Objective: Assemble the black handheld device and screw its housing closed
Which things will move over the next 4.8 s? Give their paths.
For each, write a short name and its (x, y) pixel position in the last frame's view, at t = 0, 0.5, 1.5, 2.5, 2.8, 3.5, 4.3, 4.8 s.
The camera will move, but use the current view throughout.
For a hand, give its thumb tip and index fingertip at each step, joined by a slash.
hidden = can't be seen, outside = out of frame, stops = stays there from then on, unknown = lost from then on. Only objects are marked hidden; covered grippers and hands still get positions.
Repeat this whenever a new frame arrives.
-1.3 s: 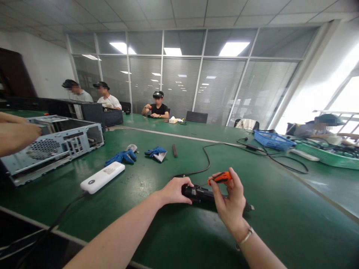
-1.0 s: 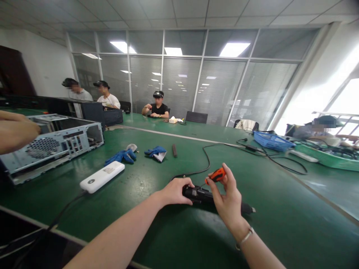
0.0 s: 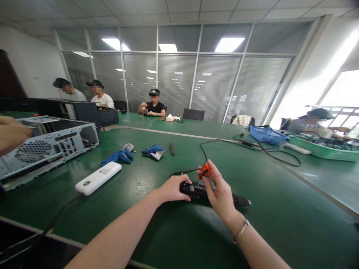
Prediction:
orange and black screwdriver: (201, 174) (204, 176) (203, 177) (204, 175) (205, 178) (182, 179) (186, 181) (183, 179)
left hand: (191, 203)/(191, 186) (191, 204)/(191, 186) (191, 203)/(192, 186) (192, 204)/(192, 186) (191, 204)/(192, 186) (188, 193)/(191, 187) stops
right hand: (205, 179)/(209, 162) (204, 180)/(209, 163) (205, 180)/(209, 163) (205, 181)/(210, 163) (204, 182)/(212, 164) (182, 179)/(178, 164) (184, 182)/(181, 168) (186, 182)/(180, 167)

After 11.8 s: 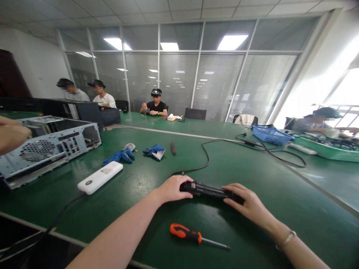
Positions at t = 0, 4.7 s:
black corded handheld device body: (215, 193) (328, 205)
black plastic housing cover: (208, 191) (181, 185)
left hand: (193, 199)/(195, 183) (188, 189)/(188, 185)
right hand: (225, 199)/(220, 188) (317, 194)/(317, 190)

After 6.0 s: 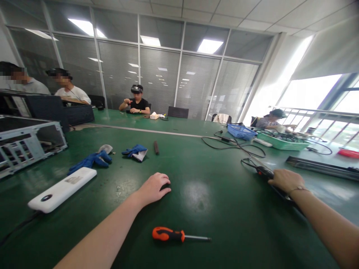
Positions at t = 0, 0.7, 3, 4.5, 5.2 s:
black corded handheld device body: hidden (280, 191) (261, 184) (194, 184) (187, 180)
black plastic housing cover: (165, 186) (164, 187) (188, 200) (185, 189) (181, 178)
left hand: (170, 190)/(171, 186) (170, 189)/(171, 185) (169, 209)/(168, 194) (169, 196)/(173, 184) (165, 184)/(167, 173)

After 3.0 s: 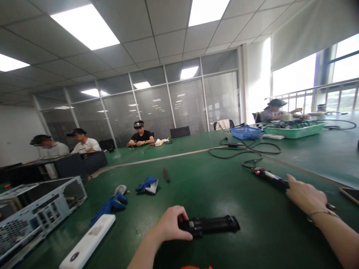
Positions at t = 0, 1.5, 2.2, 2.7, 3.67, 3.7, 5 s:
black corded handheld device body: (287, 185) (209, 206) (202, 203) stops
black plastic housing cover: (209, 226) (201, 213) (196, 202) stops
left hand: (192, 242)/(187, 224) (187, 225)/(188, 211) (182, 213)/(180, 199) (178, 209)/(180, 201) (178, 208)/(181, 199) (179, 208)/(181, 199) (180, 210)/(181, 202)
right hand: (287, 186)/(282, 179) (213, 222)/(206, 207) (208, 204)/(201, 194) stops

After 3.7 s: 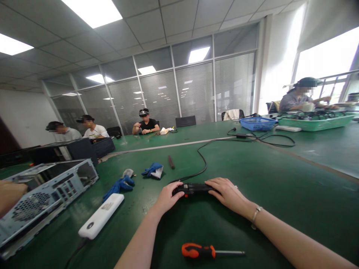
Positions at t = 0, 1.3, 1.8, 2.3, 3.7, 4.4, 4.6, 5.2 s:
orange and black screwdriver: (212, 252) (212, 252) (212, 252) (212, 252) (197, 192) (194, 197) (197, 194) (199, 192)
black corded handheld device body: (204, 189) (204, 190) (207, 190) (206, 193) (211, 196) stops
black plastic housing cover: (197, 188) (198, 189) (200, 188) (200, 191) (204, 195) stops
left hand: (182, 193)/(185, 185) (184, 195)/(185, 188) (185, 197)/(185, 189) (187, 201)/(189, 188) (190, 206)/(193, 193) stops
right hand: (210, 191)/(204, 184) (211, 191)/(206, 184) (212, 192)/(207, 185) (202, 220)/(197, 206) (200, 197)/(194, 184) (200, 201)/(192, 191) (200, 200)/(194, 187) (203, 198)/(198, 185)

